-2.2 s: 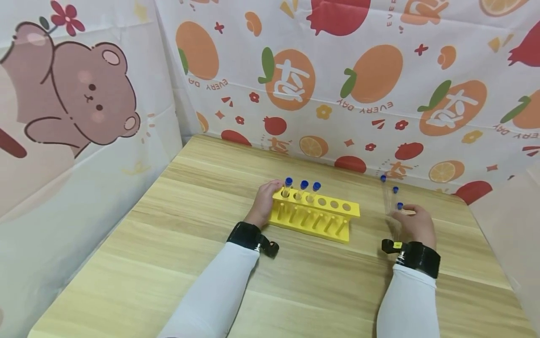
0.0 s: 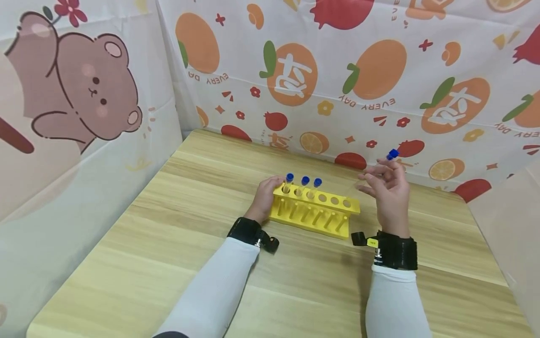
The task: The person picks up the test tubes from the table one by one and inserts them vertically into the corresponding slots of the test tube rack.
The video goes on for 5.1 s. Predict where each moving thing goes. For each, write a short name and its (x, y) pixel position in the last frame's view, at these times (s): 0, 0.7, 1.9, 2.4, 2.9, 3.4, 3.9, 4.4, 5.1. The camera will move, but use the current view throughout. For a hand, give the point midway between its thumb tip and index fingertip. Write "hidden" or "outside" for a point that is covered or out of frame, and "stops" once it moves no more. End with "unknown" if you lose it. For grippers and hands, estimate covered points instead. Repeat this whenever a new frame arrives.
clear test tube with blue cap: (376, 169) (348, 174) (326, 196) stops
right hand: (359, 167) (333, 170) (311, 194) (309, 199) (310, 198) (313, 187) (362, 175) (378, 203) (375, 214)

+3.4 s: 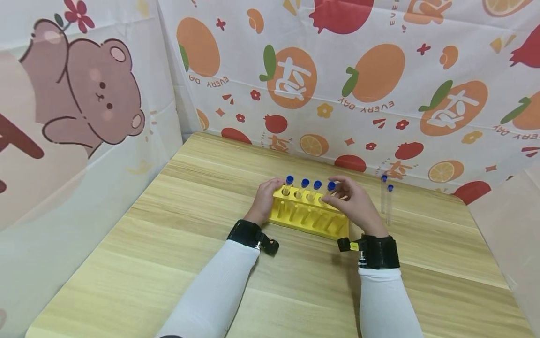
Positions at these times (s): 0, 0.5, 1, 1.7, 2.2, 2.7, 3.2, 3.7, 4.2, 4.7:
clear test tube with blue cap: (389, 206) (389, 206) (389, 206) (390, 203) (399, 192) (399, 166) (370, 172) (350, 183) (341, 192) (341, 195)
right hand: (313, 189) (361, 176) (378, 205) (375, 216) (388, 191) (376, 169) (349, 177) (330, 185) (324, 192) (323, 194)

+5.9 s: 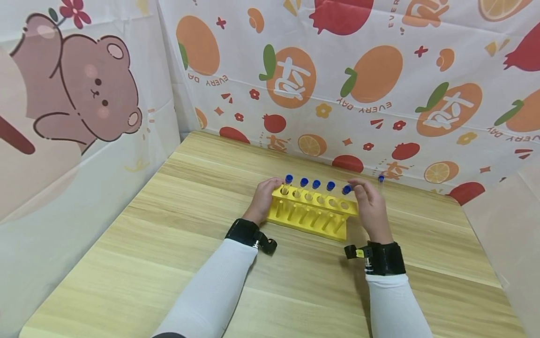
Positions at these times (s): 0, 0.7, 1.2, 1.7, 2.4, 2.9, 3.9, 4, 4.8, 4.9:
clear test tube with blue cap: (381, 192) (381, 192) (381, 192) (379, 196) (361, 201) (357, 204) (383, 183) (384, 183) (367, 189) (365, 190)
right hand: (340, 183) (361, 193) (354, 212) (354, 207) (353, 218) (350, 216) (352, 190) (352, 188) (341, 190) (340, 191)

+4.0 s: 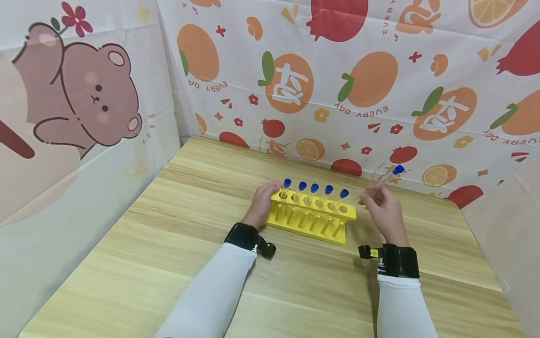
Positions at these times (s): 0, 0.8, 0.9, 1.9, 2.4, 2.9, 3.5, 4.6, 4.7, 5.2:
clear test tube with blue cap: (380, 185) (363, 190) (361, 191) (349, 198) (346, 201) (345, 202) stops
right hand: (350, 191) (339, 193) (338, 194) (333, 197) (333, 199) (333, 199) (332, 201) (331, 204) stops

